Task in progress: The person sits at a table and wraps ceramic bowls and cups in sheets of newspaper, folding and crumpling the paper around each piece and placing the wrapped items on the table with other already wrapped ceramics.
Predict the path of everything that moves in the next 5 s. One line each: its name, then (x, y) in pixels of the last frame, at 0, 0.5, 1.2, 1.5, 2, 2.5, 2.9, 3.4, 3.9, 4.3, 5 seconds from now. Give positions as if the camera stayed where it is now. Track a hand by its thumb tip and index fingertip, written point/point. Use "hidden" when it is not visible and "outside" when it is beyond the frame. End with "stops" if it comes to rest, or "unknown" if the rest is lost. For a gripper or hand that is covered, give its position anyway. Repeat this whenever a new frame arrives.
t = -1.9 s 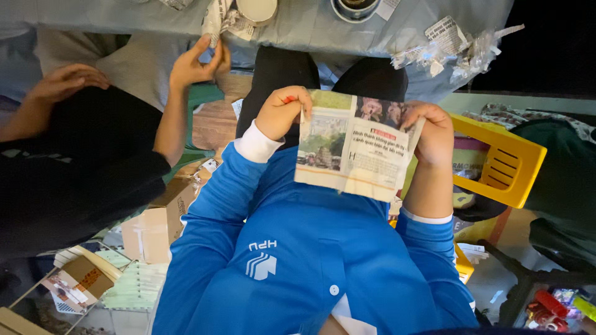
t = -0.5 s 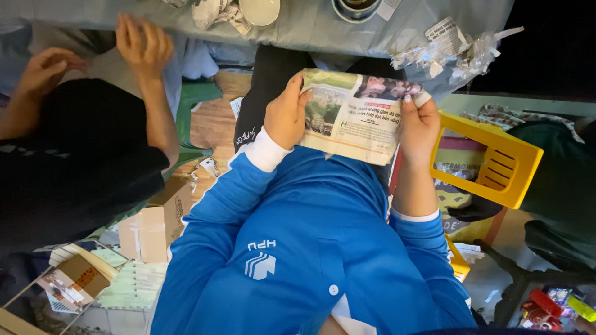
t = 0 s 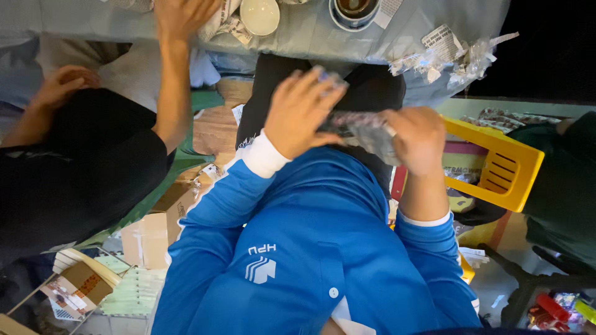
folded newspaper sheet with colour photos: (361, 132) (362, 103) (348, 150) (350, 134) (355, 120) (352, 116) (350, 131) (344, 139) (346, 129) (357, 114) (407, 14)
left hand: (329, 126)/(330, 89) (324, 106)/(325, 105) (307, 129)/(322, 123) (297, 124)/(314, 126) (307, 122)/(313, 78) (323, 114)/(325, 111) (333, 127)/(324, 93) (335, 129)/(316, 130) (317, 118)/(316, 117) (307, 107)/(316, 90) (293, 104)/(300, 97)
right hand: (394, 128)/(386, 116) (368, 133)/(371, 105) (379, 136)/(381, 133) (392, 109)/(381, 100) (379, 116)/(380, 107) (390, 111)/(385, 99) (378, 112)/(375, 113) (368, 132)/(362, 121) (379, 121)/(379, 120) (390, 106)/(389, 103) (374, 42)/(368, 58)

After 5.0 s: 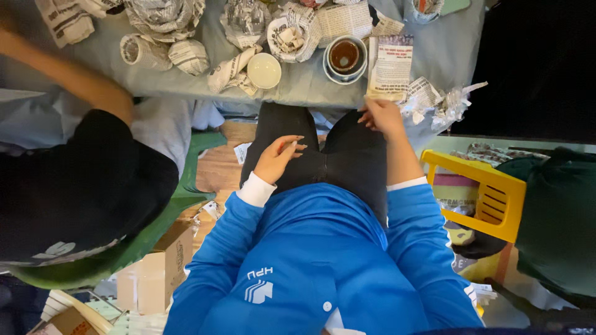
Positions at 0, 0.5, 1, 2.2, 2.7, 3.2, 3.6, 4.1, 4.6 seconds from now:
crumpled black-and-white newspaper sheet: (292, 37) (292, 37) (292, 37) (339, 136) (343, 138) (346, 139) (345, 156) (342, 145) (342, 136)
left hand: (294, 144)/(300, 138) (291, 148)/(297, 142) (284, 140)/(289, 135) (328, 134)/(323, 111) (321, 128)/(322, 113) (320, 121)/(331, 126) (338, 141)/(327, 139) (315, 115)/(320, 121) (313, 133)/(319, 131)
right hand: (363, 91)/(359, 103) (335, 64)/(351, 35) (315, 25)/outside (366, 132)/(365, 128) (353, 143)/(369, 115) (361, 142)/(374, 115) (364, 152)/(367, 125) (371, 142)/(367, 120) (382, 140)/(376, 119)

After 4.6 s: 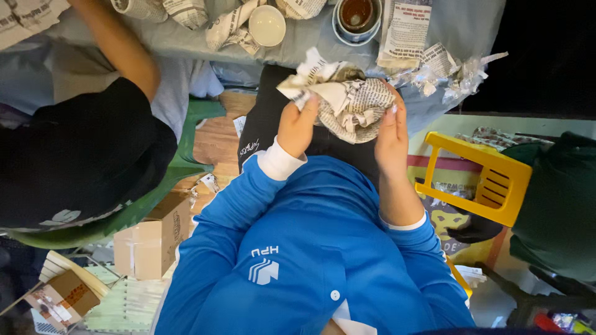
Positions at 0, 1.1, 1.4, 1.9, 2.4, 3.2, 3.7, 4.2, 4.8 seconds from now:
crumpled black-and-white newspaper sheet: (346, 104) (360, 98) (362, 92) (357, 91) (358, 102) (333, 92) (327, 106) (334, 91) (316, 104)
small white bowl with a green spot: hidden hidden hidden (341, 111) (340, 124) (416, 71) (449, 29) stops
left hand: (316, 100)/(322, 99) (333, 116)/(340, 101) (321, 113)/(329, 100) (315, 109)/(319, 94) (324, 121)/(328, 102) (286, 102)/(292, 93) (279, 109)/(287, 101) (300, 103)/(315, 109) (271, 77)/(297, 67)
right hand: (389, 109)/(385, 86) (416, 106)/(419, 97) (465, 88)/(459, 85) (375, 128)/(374, 123) (378, 140)/(369, 129) (418, 75)/(416, 68) (444, 29)/(440, 33) (357, 141)/(374, 105) (335, 173)/(326, 156)

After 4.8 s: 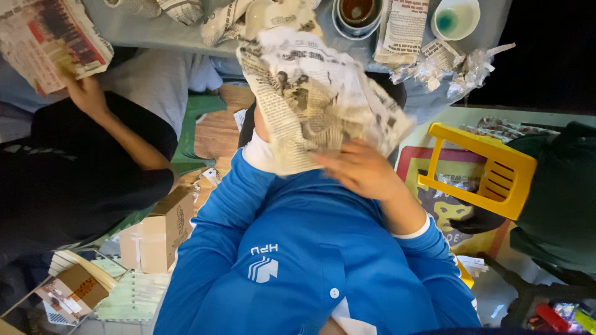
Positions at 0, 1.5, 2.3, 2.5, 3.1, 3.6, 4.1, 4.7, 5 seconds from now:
crumpled black-and-white newspaper sheet: (317, 100) (380, 123) (374, 104) (380, 107) (378, 118) (375, 122) (368, 123) (368, 118) (372, 110)
left hand: (270, 74)/(297, 62) (295, 81)/(328, 75) (330, 133)/(326, 83) (324, 129)/(335, 104) (313, 121)/(323, 94) (317, 116)/(319, 97) (316, 101)/(320, 85) (316, 76)/(323, 66) (325, 99)/(326, 67)
right hand: (337, 171)/(327, 154) (396, 123)/(399, 93) (405, 96)/(426, 79) (419, 103)/(418, 88) (425, 112)/(418, 98) (420, 115)/(417, 96) (415, 115)/(422, 99) (409, 111)/(414, 94) (421, 108)/(423, 94)

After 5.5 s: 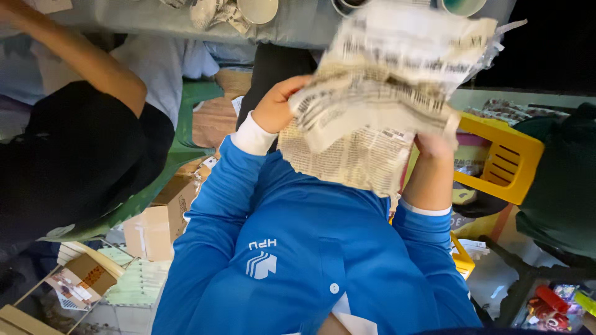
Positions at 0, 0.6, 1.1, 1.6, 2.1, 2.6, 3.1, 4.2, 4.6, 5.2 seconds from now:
crumpled black-and-white newspaper sheet: (372, 102) (354, 131) (347, 115) (379, 84) (380, 93) (358, 87) (339, 93) (358, 84) (361, 98) (350, 141)
left hand: (314, 103)/(323, 85) (304, 98)/(300, 104) (324, 91)/(341, 56) (339, 105)/(344, 70) (333, 120)/(340, 111) (358, 105)/(368, 80) (352, 132)/(358, 100) (326, 112)/(325, 66) (336, 123)/(340, 85) (318, 115)/(324, 110)
right hand: (412, 112)/(413, 96) (416, 151)/(413, 106) (369, 118)/(367, 104) (420, 82)/(400, 64) (410, 85)/(385, 67) (390, 87)/(372, 69) (379, 91)/(361, 77) (377, 99)/(387, 78) (397, 90)/(400, 78) (383, 118)/(381, 115)

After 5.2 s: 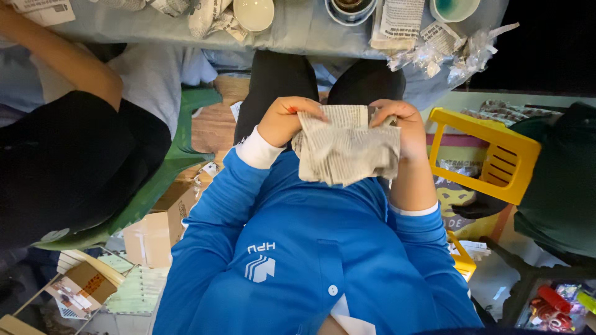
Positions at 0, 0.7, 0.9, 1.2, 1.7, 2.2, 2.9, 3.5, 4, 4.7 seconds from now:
crumpled black-and-white newspaper sheet: (347, 144) (343, 119) (344, 120) (339, 137) (353, 138) (363, 116) (359, 110) (401, 6) outside outside
left hand: (315, 119)/(321, 114) (302, 114)/(313, 118) (294, 108)/(307, 81) (341, 127)/(329, 121) (349, 132)/(335, 127) (334, 121)/(332, 82) (334, 116)/(339, 106) (307, 105)/(312, 97) (314, 118)/(317, 110) (321, 92)/(319, 82)
right hand: (380, 122)/(378, 118) (367, 119)/(366, 100) (378, 114)/(377, 103) (359, 129)/(355, 112) (381, 99)/(376, 95) (432, 87)/(422, 92) (388, 101)/(390, 95) (403, 44)/(408, 11) (375, 14)/outside (386, 32)/outside

